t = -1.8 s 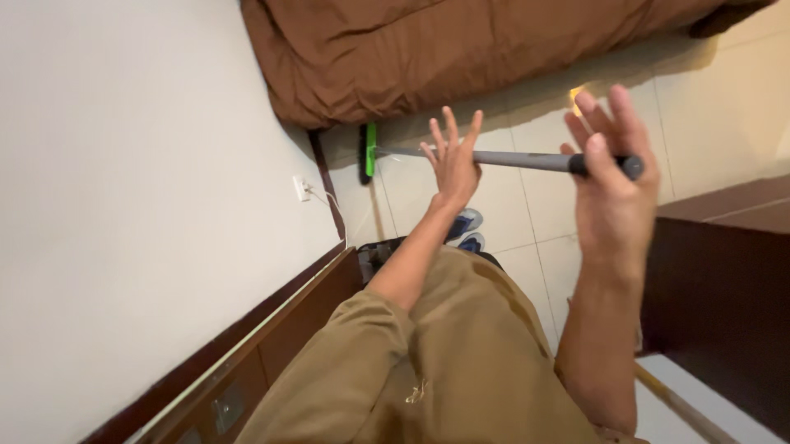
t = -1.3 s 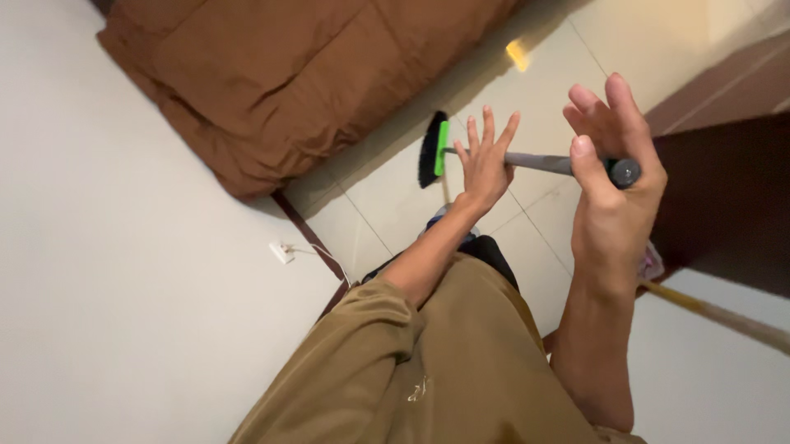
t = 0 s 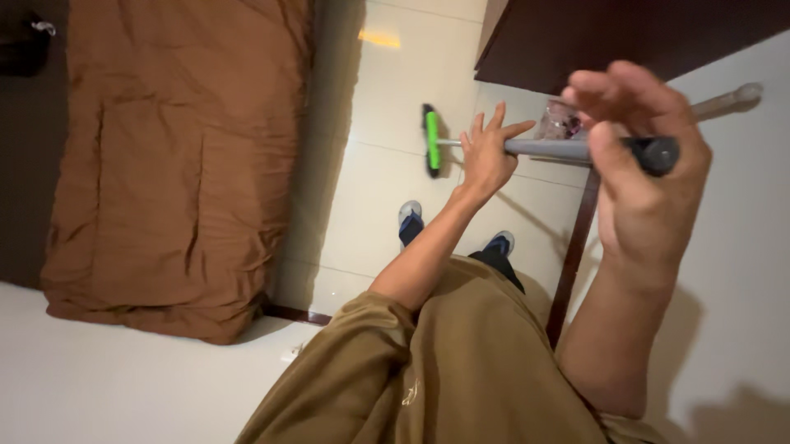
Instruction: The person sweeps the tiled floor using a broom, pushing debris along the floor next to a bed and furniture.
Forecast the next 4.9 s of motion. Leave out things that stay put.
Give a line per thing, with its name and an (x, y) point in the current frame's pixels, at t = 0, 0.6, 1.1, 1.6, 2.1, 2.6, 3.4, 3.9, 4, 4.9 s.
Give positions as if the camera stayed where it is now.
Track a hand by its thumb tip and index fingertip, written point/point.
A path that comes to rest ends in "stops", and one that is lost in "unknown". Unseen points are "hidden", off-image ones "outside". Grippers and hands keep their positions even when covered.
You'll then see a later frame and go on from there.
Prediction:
broom with green head and grey handle: (528, 147) (599, 168) (725, 181) (644, 177) (738, 175) outside (778, 237) (750, 221) (729, 210) (599, 122)
left hand: (507, 152)/(532, 123) (551, 168)/(568, 146) (648, 176)/(681, 158) (576, 176)/(589, 152) (671, 174)/(686, 148) (721, 213)/(742, 204) (689, 231)/(700, 219) (669, 219)/(683, 196) (654, 206)/(669, 187) (555, 140)/(570, 125)
right hand: (591, 130)/(613, 76) (713, 161)/(745, 117) outside outside outside outside outside outside outside (708, 57)/(700, 45)

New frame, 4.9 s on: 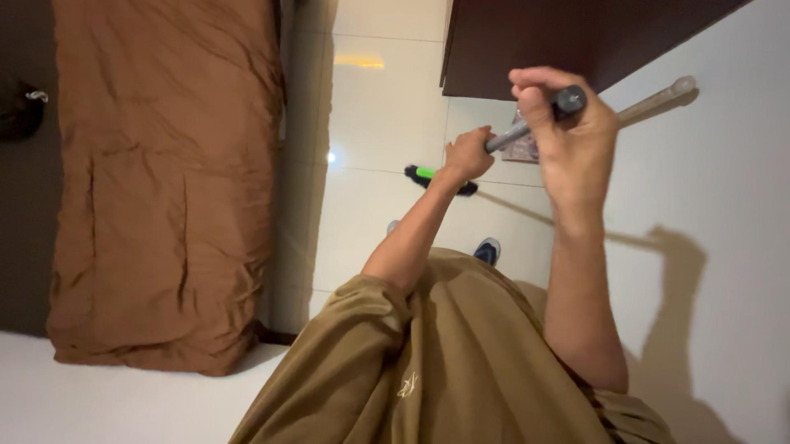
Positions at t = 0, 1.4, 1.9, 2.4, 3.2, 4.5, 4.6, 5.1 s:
broom with green head and grey handle: (500, 141) (586, 81) (610, 67) (704, 53) (711, 67) (535, 23) (478, 22) (313, 58)
left hand: (487, 154)/(499, 139) (558, 113)/(571, 83) (563, 97)/(568, 73) (651, 86)/(658, 71) (649, 105)/(663, 86) (507, 62)/(520, 35) (459, 62)/(469, 35) (329, 87)/(323, 67)
right hand: (522, 91)/(522, 79) (659, 47)/outside (729, 10)/outside outside outside outside outside (299, 1)/outside

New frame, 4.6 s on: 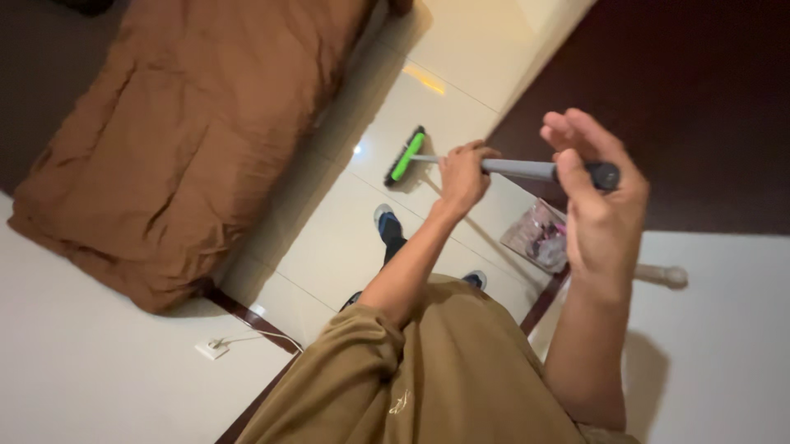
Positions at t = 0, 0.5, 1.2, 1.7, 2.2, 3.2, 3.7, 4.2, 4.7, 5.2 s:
broom with green head and grey handle: (500, 165) (355, 110) (356, 53) (372, 11) outside outside outside outside outside outside
left hand: (479, 172)/(498, 155) (364, 128)/(367, 109) (384, 87)/(389, 60) (391, 55)/(394, 34) outside outside outside outside outside outside
right hand: (562, 153)/(574, 115) (353, 85)/(358, 63) outside outside outside outside outside outside outside outside

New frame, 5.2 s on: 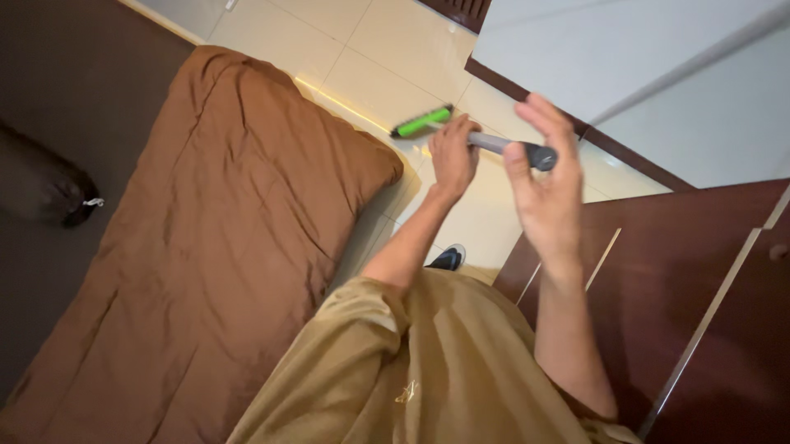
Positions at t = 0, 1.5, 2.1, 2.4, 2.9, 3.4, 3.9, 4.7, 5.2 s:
broom with green head and grey handle: (481, 141) (469, 6) outside (504, 12) (537, 22) (548, 55) (614, 99) (635, 165) (589, 126)
left hand: (477, 142)/(479, 130) (466, 51)/(472, 42) (507, 47)/(514, 36) (495, 59)/(505, 47) (525, 81)/(533, 69) (534, 94)/(542, 83) (581, 137)/(586, 126) (597, 185)/(597, 176) (560, 138)/(564, 127)
right hand: (506, 141)/(521, 108) outside outside outside outside outside (729, 8)/(713, 20) (769, 110)/(745, 114) (651, 115)/(654, 98)

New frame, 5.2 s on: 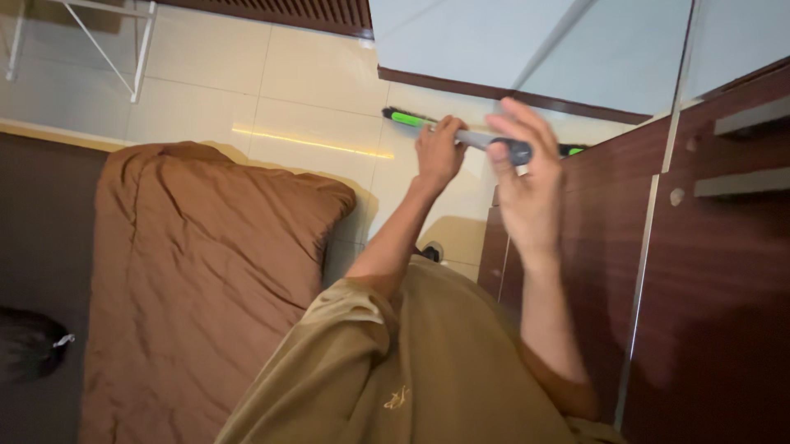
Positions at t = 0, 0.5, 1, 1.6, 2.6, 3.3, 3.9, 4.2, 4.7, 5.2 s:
broom with green head and grey handle: (470, 137) (428, 163) (366, 167) (365, 215) (437, 275) (479, 331) (481, 339) (494, 392) (457, 392) outside
left hand: (465, 141)/(464, 130) (437, 173)/(433, 161) (380, 167)/(377, 150) (391, 209)/(389, 198) (450, 258)/(452, 234) (483, 312)/(486, 295) (481, 305)/(487, 285) (489, 351)/(491, 333) (454, 331)/(455, 318) (449, 397)/(445, 380)
right hand: (488, 143)/(492, 118) (403, 125)/(420, 103) (352, 186)/(363, 158) (320, 220)/(333, 197) (427, 323)/(438, 299) (500, 366)/(510, 340) (490, 436)/(495, 410) outside outside outside

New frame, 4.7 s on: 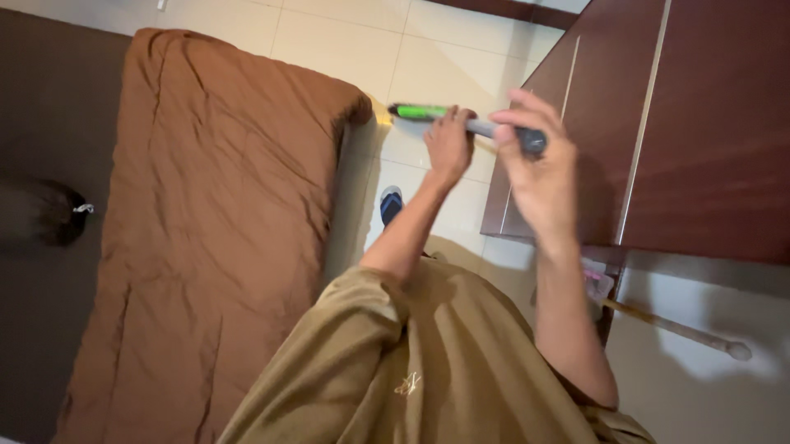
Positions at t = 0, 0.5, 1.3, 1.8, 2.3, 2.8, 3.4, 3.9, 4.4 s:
broom with green head and grey handle: (478, 126) (464, 194) (477, 232) (469, 297) (446, 282) (467, 339) (482, 338) (636, 441) (636, 419)
left hand: (472, 130)/(474, 114) (463, 199)/(460, 184) (480, 229)/(483, 205) (471, 281)/(479, 265) (451, 264)/(459, 243) (467, 314)/(474, 299) (467, 305)/(473, 292) (589, 386)/(596, 375) (580, 367)/(588, 359)
right hand: (495, 128)/(496, 118) (475, 186)/(478, 162) (476, 252)/(482, 237) (469, 335)/(477, 314) (434, 337)/(444, 318) (497, 399)/(515, 371) (545, 419)/(565, 381) outside outside

